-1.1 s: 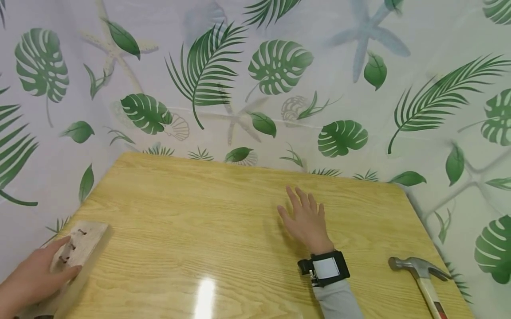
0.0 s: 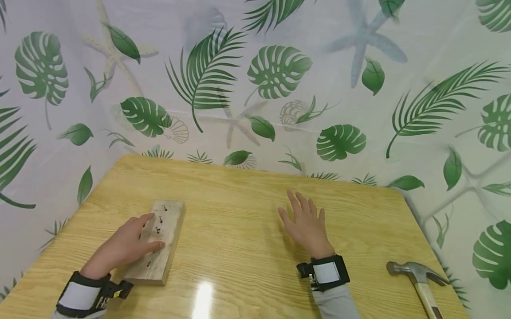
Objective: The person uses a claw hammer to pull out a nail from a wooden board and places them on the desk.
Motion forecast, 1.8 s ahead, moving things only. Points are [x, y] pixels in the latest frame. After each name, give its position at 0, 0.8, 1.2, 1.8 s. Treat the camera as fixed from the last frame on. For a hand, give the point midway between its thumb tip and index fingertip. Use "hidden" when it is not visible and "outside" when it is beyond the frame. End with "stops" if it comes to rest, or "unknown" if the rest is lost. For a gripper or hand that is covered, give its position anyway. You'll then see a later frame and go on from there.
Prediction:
wooden board: [157, 242] [214, 226] [240, 226] [266, 229]
thin dark nail: [157, 230] [214, 215] [240, 216] [263, 218]
thin dark nail: [161, 219] [214, 206] [239, 206] [260, 209]
thin dark nail: [165, 208] [216, 197] [240, 197] [259, 200]
left hand: [175, 223] [223, 212] [247, 212] [268, 215]

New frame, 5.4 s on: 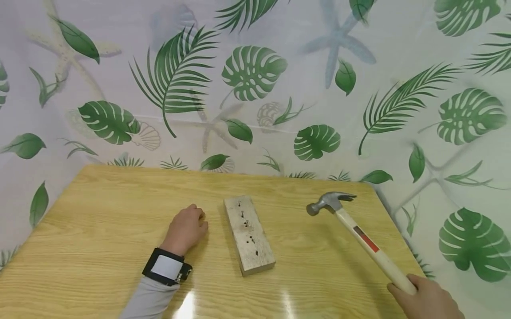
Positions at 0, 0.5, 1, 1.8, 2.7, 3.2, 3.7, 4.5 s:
claw hammer with wooden handle: [367, 241] [286, 199] [261, 199] [243, 218] [241, 205] [266, 217] [276, 220] [253, 192]
left hand: [217, 216] [216, 217] [207, 203] [257, 214] [256, 205] [279, 210] [244, 209] [238, 214]
right hand: [386, 276] [324, 223] [300, 217] [283, 225] [276, 186] [271, 196] [279, 194] [250, 164]

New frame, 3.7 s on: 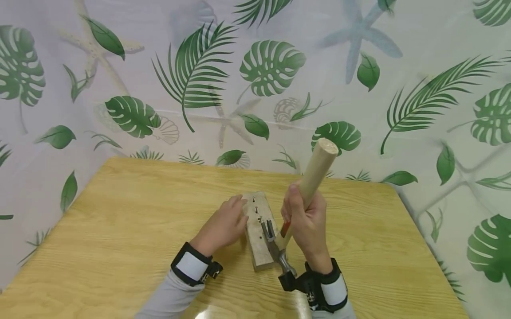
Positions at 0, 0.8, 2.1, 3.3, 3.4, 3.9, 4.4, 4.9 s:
claw hammer with wooden handle: [291, 217] [269, 188] [284, 209] [318, 224] [317, 224] [316, 225] [315, 225] [314, 222]
thin dark nail: [259, 219] hidden [262, 216] [272, 221] [271, 221] [266, 213] [208, 195] [172, 204]
left hand: [258, 205] [252, 210] [252, 210] [275, 218] [275, 218] [271, 207] [222, 197] [187, 204]
right hand: [295, 191] [266, 161] [291, 181] [340, 192] [339, 192] [340, 190] [336, 189] [331, 187]

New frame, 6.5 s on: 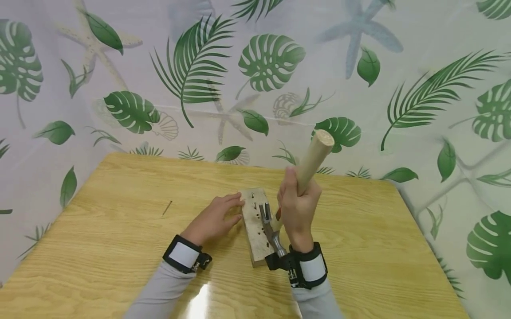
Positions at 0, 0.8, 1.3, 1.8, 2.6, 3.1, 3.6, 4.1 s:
claw hammer with wooden handle: [287, 204] [261, 172] [263, 168] [277, 183] [284, 194] [293, 200] stops
left hand: [253, 205] [251, 203] [250, 202] [250, 202] [251, 204] [261, 202] [265, 209] [264, 210]
right hand: [293, 177] [257, 147] [261, 141] [283, 154] [297, 167] [309, 171] stops

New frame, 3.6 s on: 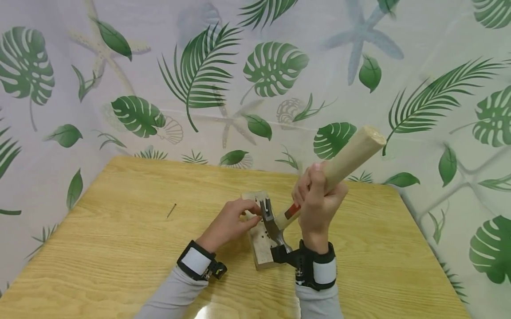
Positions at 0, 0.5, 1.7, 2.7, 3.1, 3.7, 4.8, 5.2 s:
claw hammer with wooden handle: [299, 205] [297, 205] [294, 207] [293, 205] [285, 200] [276, 188] [259, 169] [259, 166]
thin dark nail: [266, 211] [263, 212] [182, 202] [179, 209] stops
left hand: [269, 212] [268, 213] [194, 203] [201, 201] [251, 201] stops
right hand: [315, 176] [313, 175] [306, 173] [302, 173] [291, 175] [278, 160] [255, 141] [255, 137]

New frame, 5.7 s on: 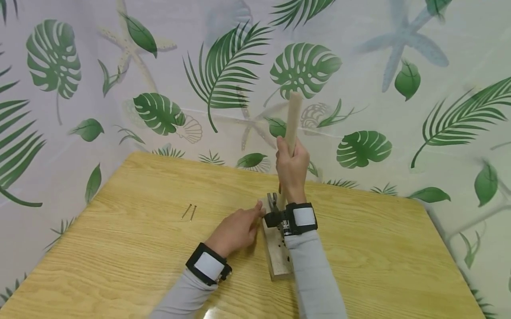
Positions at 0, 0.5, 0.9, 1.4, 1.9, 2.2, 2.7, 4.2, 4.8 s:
claw hammer with wooden handle: [286, 177] [292, 186] [291, 193] [296, 207] [323, 215] [328, 221] [324, 222] [321, 226] [334, 229]
thin dark nail: [273, 203] [277, 202] [278, 205] [284, 212] [310, 224] [296, 222] [298, 222] [208, 211] [178, 216]
left hand: [269, 210] [270, 210] [271, 210] [271, 211] [280, 207] [286, 215] [284, 210] [212, 211] [272, 212]
right hand: [285, 145] [297, 159] [292, 169] [297, 186] [342, 190] [353, 193] [345, 190] [340, 195] [348, 186]

